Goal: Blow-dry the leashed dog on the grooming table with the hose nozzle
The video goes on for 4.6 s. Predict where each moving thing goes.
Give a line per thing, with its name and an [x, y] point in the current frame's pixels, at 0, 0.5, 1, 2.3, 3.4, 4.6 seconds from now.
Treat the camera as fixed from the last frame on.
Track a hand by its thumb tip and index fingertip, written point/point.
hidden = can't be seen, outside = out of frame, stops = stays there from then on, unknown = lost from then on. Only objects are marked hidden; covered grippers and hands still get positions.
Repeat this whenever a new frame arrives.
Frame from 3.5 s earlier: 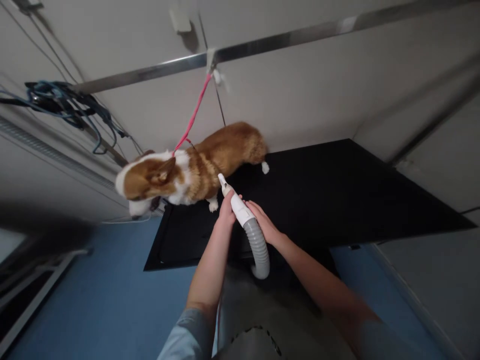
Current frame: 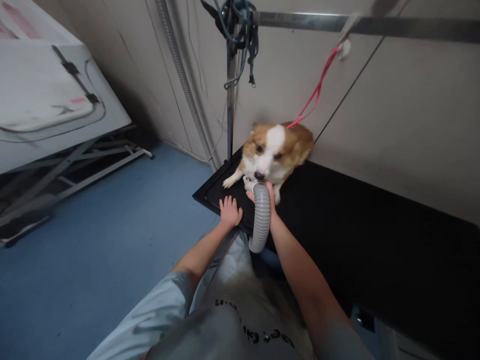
white dryer nozzle with gray ribbed hose: [260, 194] [294, 225] [366, 320] [343, 260] [365, 275] [382, 229]
right hand: [246, 190]/[256, 183] [278, 223]/[285, 218] [333, 306]/[388, 315] [325, 261]/[352, 256] [341, 271]/[382, 286] [369, 233]/[368, 222]

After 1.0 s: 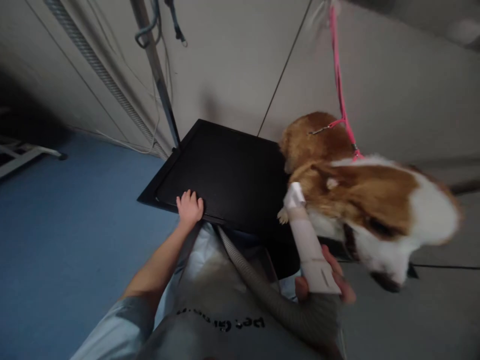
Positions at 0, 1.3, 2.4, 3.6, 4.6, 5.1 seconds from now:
white dryer nozzle with gray ribbed hose: [318, 272] [298, 225] [314, 232] [321, 188] [364, 234] [429, 288]
right hand: [294, 269]/[332, 264] [285, 229]/[304, 219] [297, 234]/[326, 237] [314, 194]/[312, 184] [353, 232]/[361, 223] [401, 276]/[458, 297]

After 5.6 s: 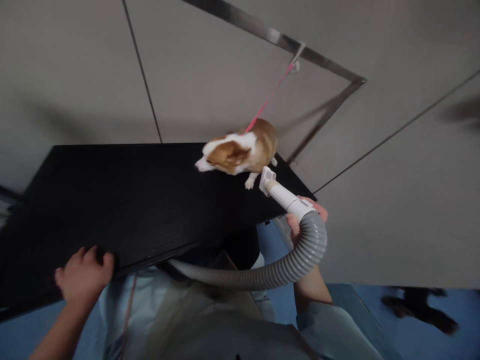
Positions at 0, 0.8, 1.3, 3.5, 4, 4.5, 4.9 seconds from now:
white dryer nozzle with gray ribbed hose: [301, 210] [246, 159] [226, 151] hidden [302, 234] [283, 209] [268, 190]
right hand: [285, 215]/[301, 203] [237, 161]/[251, 153] [215, 157]/[226, 146] unknown

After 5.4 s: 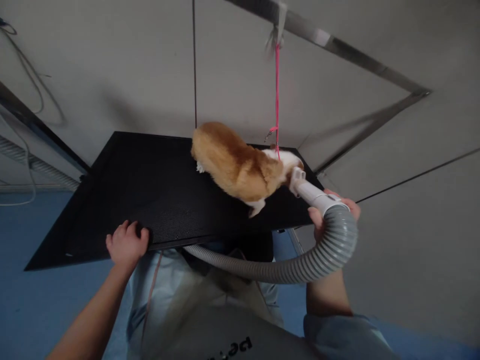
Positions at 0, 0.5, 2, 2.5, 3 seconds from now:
white dryer nozzle with gray ribbed hose: [328, 205] [304, 181] [254, 174] [257, 169] [261, 164]
right hand: [307, 210]/[333, 202] [295, 185]/[308, 176] [244, 177]/[251, 168] unknown

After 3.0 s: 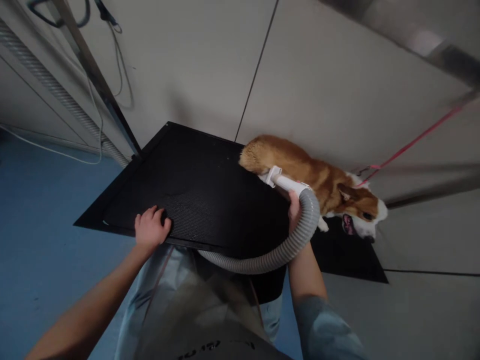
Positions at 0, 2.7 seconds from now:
white dryer nozzle with gray ribbed hose: [300, 190] [254, 187]
right hand: [292, 192]/[299, 184] [252, 193]/[249, 187]

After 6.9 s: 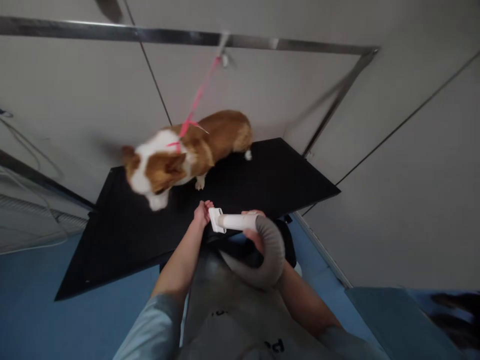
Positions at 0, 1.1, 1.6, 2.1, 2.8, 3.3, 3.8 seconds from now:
white dryer nozzle with gray ribbed hose: [250, 222] [241, 150] [268, 161] [244, 173] [187, 204] [175, 228] [204, 210]
left hand: [207, 201]/[211, 203] [201, 230]/[202, 225] [204, 227]/[204, 223] [203, 225]/[202, 220] unknown
right hand: [240, 235]/[239, 215] [238, 155]/[237, 152] [266, 160]/[268, 158] unknown

